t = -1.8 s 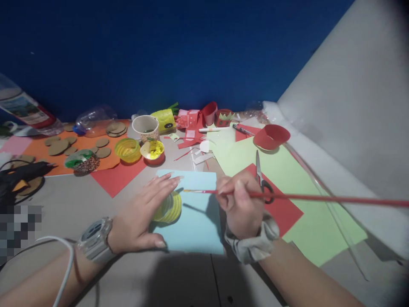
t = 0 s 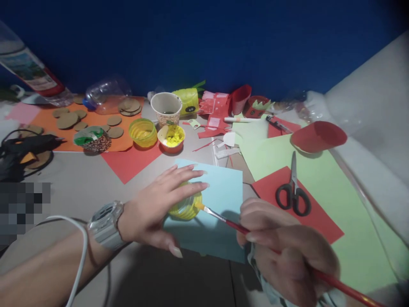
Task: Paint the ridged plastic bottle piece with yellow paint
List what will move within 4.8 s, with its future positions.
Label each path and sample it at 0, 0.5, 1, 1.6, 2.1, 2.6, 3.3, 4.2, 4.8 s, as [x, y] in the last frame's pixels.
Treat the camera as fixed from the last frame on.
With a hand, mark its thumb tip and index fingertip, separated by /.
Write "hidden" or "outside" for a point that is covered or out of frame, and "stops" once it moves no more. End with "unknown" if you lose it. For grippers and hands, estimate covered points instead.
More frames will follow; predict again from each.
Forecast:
long red paintbrush: [312, 190] [335, 122] [220, 41] [201, 66] [211, 75] [214, 73] [216, 77] [346, 181] [320, 241]
ridged yellow plastic bottle ring: [187, 203] [180, 207] [175, 204] [176, 202] [176, 203] [180, 202] stops
left hand: [184, 265]/[206, 186] [183, 266]/[207, 187] [176, 267]/[204, 187] [175, 268]/[204, 185] [177, 265]/[206, 185] [181, 263]/[206, 185] [180, 264]/[206, 185] [171, 251]/[202, 175] [165, 249]/[202, 174]

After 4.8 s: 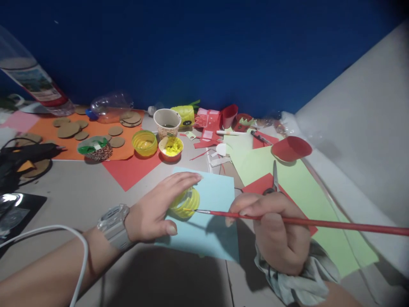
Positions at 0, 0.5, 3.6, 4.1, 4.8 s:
long red paintbrush: [288, 220] [288, 219] [271, 257] [277, 241] [284, 212]
left hand: [178, 239]/[202, 179] [181, 241]/[203, 181] [176, 254]/[205, 182] [174, 250]/[198, 175] [183, 249]/[201, 181]
right hand: [261, 212]/[247, 213] [260, 211]/[247, 211] [249, 255]/[226, 240] [270, 243]/[247, 228] [272, 200]/[256, 206]

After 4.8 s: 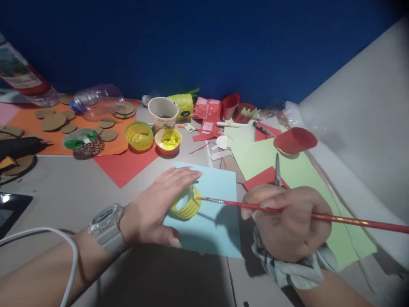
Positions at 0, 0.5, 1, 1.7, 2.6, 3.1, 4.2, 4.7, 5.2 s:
long red paintbrush: [300, 215] [299, 218] [299, 210] [297, 212] [302, 211] [299, 187] [296, 192] [295, 191] [296, 200]
left hand: [182, 256]/[201, 177] [183, 253]/[200, 179] [183, 251]/[200, 178] [184, 254]/[202, 180] [183, 256]/[202, 175] [183, 257]/[202, 176] [180, 251]/[203, 175] [179, 256]/[202, 175] [175, 273]/[203, 180]
right hand: [285, 200]/[266, 207] [276, 203]/[261, 208] [276, 199]/[260, 203] [276, 199]/[260, 202] [278, 197]/[264, 200] [276, 175]/[264, 192] [277, 180]/[259, 192] [276, 182]/[256, 193] [270, 193]/[253, 196]

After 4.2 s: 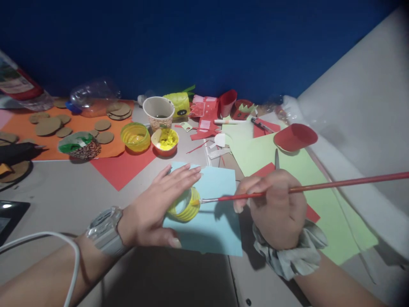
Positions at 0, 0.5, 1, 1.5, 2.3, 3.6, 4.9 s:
long red paintbrush: [294, 189] [292, 189] [294, 197] [292, 193] [297, 188] [295, 212] [294, 186]
left hand: [178, 254]/[200, 174] [177, 258]/[199, 175] [173, 276]/[201, 180] [172, 273]/[202, 179] unknown
right hand: [274, 178]/[256, 191] [274, 180]/[253, 191] [268, 191]/[250, 195] [269, 186]/[252, 192] [278, 177]/[261, 190] [275, 206]/[257, 207] [272, 174]/[258, 190]

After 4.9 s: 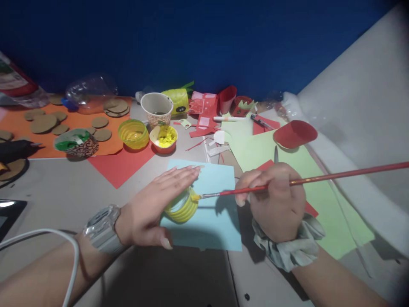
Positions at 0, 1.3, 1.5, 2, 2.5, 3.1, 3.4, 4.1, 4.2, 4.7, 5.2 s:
long red paintbrush: [294, 182] [218, 102] [224, 95] [225, 90] [223, 91] [226, 70] [230, 73] [217, 85] [219, 83] [322, 53] [313, 178]
ridged yellow plastic bottle ring: [182, 206] [168, 211] [172, 206] [175, 205] [176, 205] [176, 204] [176, 204] [176, 204] [177, 204] [176, 204] [179, 204]
small red and white dish of yellow paint: [164, 138] [164, 138] [164, 138] [164, 138] [171, 137] [174, 136] [177, 134] [172, 135] stops
left hand: [166, 259]/[199, 174] [171, 261]/[198, 174] [174, 264]/[197, 172] [180, 261]/[198, 172] [171, 264]/[200, 173] [171, 263]/[201, 172] [170, 262]/[199, 173] [179, 256]/[199, 172] [179, 256]/[199, 172] [173, 244]/[197, 171] [167, 231]/[199, 172]
right hand: [271, 171]/[257, 186] [169, 119]/[174, 134] [171, 116]/[178, 131] [173, 114]/[180, 128] [175, 114]/[185, 127] [184, 102]/[192, 117] [194, 103]/[191, 117] [180, 116]/[180, 128] [183, 116]/[181, 128] [282, 46]/[260, 85] [261, 170]/[258, 190]

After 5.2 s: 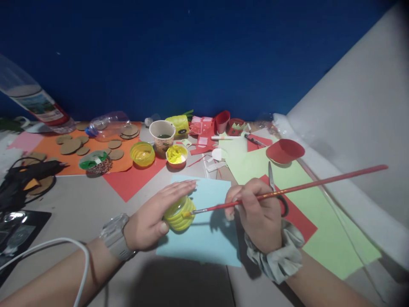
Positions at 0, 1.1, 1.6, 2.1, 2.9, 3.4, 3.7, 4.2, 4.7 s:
long red paintbrush: [278, 193] [276, 195] [277, 197] [280, 200] [279, 202] [276, 189] [276, 198] [275, 197] [267, 206]
left hand: [169, 234]/[196, 188] [170, 240]/[196, 188] [164, 262]/[198, 192] [171, 253]/[198, 190] unknown
right hand: [241, 186]/[242, 202] [237, 192]/[235, 206] [237, 193]/[235, 206] [240, 197]/[238, 210] [243, 193]/[241, 208] [245, 185]/[243, 200] [242, 193]/[239, 205] [241, 195]/[239, 207] [238, 205]/[234, 210]

